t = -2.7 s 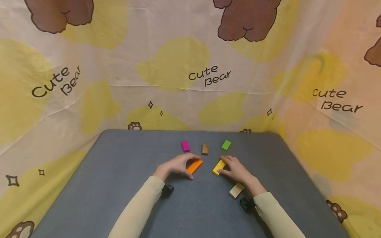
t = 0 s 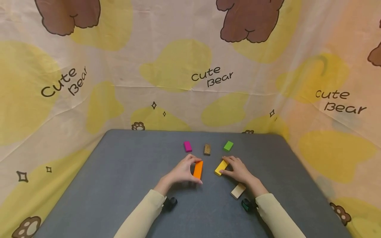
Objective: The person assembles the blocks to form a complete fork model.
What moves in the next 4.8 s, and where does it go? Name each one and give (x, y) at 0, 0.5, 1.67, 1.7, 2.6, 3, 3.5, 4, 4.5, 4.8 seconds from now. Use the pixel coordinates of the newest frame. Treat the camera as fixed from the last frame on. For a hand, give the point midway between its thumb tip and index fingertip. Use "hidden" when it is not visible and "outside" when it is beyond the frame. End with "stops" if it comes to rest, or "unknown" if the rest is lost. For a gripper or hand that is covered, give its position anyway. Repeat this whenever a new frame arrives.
long orange block: (198, 170) (198, 171) (202, 178) (202, 178) (204, 180) stops
left hand: (200, 172) (200, 173) (204, 179) (205, 179) (207, 183) stops

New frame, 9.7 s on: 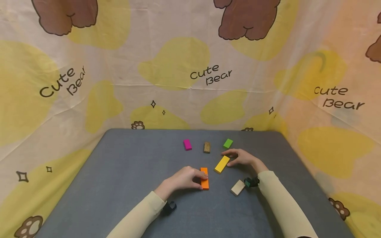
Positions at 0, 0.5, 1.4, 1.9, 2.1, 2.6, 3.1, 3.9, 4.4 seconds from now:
long yellow block: (222, 164) (222, 164) (221, 163) (222, 163) (222, 163) (223, 162) (223, 159) (216, 158) (212, 158)

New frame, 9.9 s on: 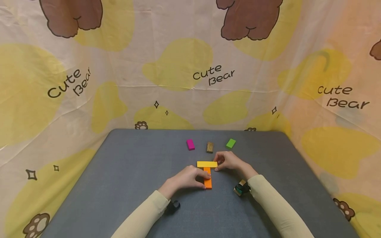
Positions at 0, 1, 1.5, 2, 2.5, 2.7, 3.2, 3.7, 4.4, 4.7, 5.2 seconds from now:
short beige block: (240, 188) (240, 188) (240, 188) (241, 187) (241, 187) (241, 187) (241, 187) (241, 187) (238, 186) (234, 186) (228, 186)
right hand: (213, 167) (226, 168) (236, 178) (241, 185) (240, 187) (240, 187) (239, 188) (238, 188) (236, 187) (232, 187) (226, 187)

